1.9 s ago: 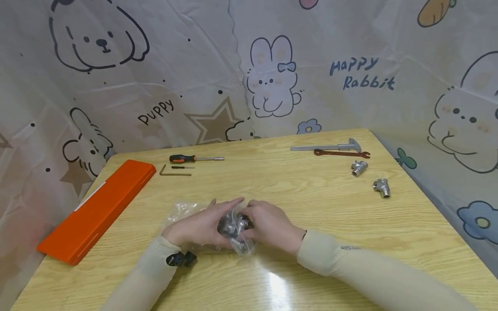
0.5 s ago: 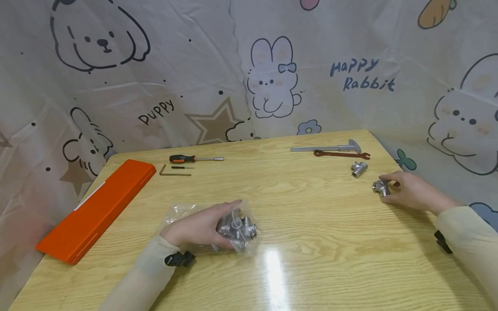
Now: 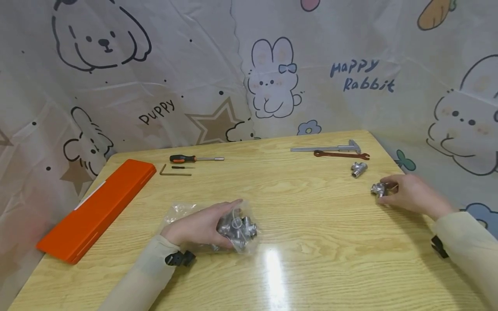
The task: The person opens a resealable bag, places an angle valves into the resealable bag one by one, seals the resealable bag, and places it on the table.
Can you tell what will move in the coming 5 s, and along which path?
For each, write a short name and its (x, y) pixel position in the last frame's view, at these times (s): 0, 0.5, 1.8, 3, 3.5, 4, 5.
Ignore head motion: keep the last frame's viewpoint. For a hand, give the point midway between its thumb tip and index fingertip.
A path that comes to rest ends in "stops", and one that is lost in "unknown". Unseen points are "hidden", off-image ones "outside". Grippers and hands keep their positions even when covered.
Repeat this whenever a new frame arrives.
silver angle valve: (381, 189) (339, 191) (251, 226) hidden hidden hidden hidden
silver angle valve: (359, 169) (359, 169) (359, 169) (359, 169) (359, 169) (357, 169) (338, 171)
right hand: (373, 191) (341, 190) (252, 227) (354, 165) (359, 168) (354, 170) (334, 173)

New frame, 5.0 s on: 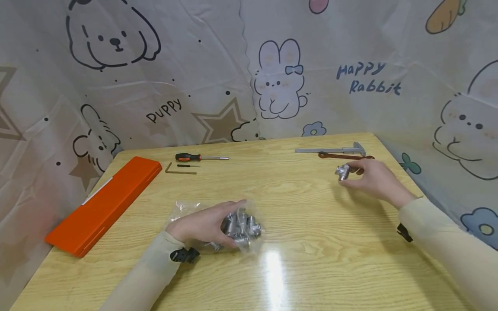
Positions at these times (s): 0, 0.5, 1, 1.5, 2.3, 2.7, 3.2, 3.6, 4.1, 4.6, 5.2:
clear resealable plastic bag: (217, 227) (217, 227) (217, 227) (216, 227) (215, 227) (217, 228) (224, 227) (226, 228) (225, 227) (257, 198) (284, 191)
silver angle valve: (342, 172) (312, 191) (277, 213) (253, 224) hidden hidden hidden hidden hidden hidden hidden
left hand: (243, 220) (243, 220) (243, 220) (243, 220) (243, 222) (242, 219) (253, 196) (252, 202) (245, 188) (226, 153) (243, 162)
right hand: (339, 174) (312, 193) (277, 214) (246, 226) (237, 227) (267, 228) (258, 248) (256, 249) (263, 237) (302, 172) (318, 152)

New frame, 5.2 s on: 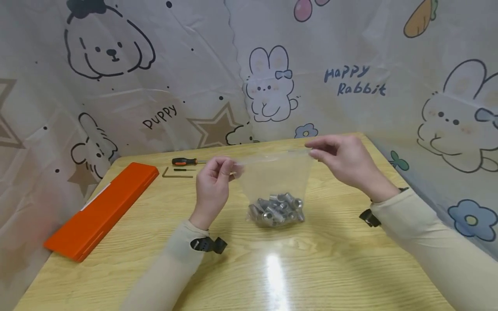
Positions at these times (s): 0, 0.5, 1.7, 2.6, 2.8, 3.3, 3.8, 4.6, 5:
clear resealable plastic bag: (275, 188) (273, 188) (273, 194) (275, 198) stops
left hand: (234, 161) (237, 165) (230, 166) (234, 170) (237, 176) stops
right hand: (305, 150) (300, 156) (304, 162) (306, 167) (298, 169) (298, 172) (261, 172) (251, 174) (258, 173)

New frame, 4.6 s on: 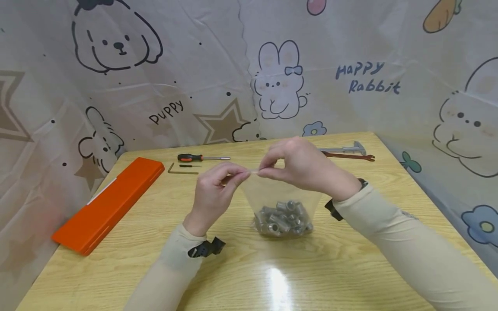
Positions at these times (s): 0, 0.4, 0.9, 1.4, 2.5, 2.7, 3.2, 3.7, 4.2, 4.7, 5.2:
clear resealable plastic bag: (282, 202) (283, 202) (284, 201) (286, 200) (289, 199) (289, 199) (290, 200) (294, 218) (281, 211) (274, 208) (274, 206)
left hand: (248, 175) (249, 175) (249, 174) (248, 173) (248, 174) (247, 173) (248, 174) (247, 180) (251, 161) (250, 169) (252, 189)
right hand: (259, 173) (267, 173) (278, 172) (284, 172) (315, 171) (320, 170) (331, 170) (338, 176) (308, 160) (295, 166) (294, 186)

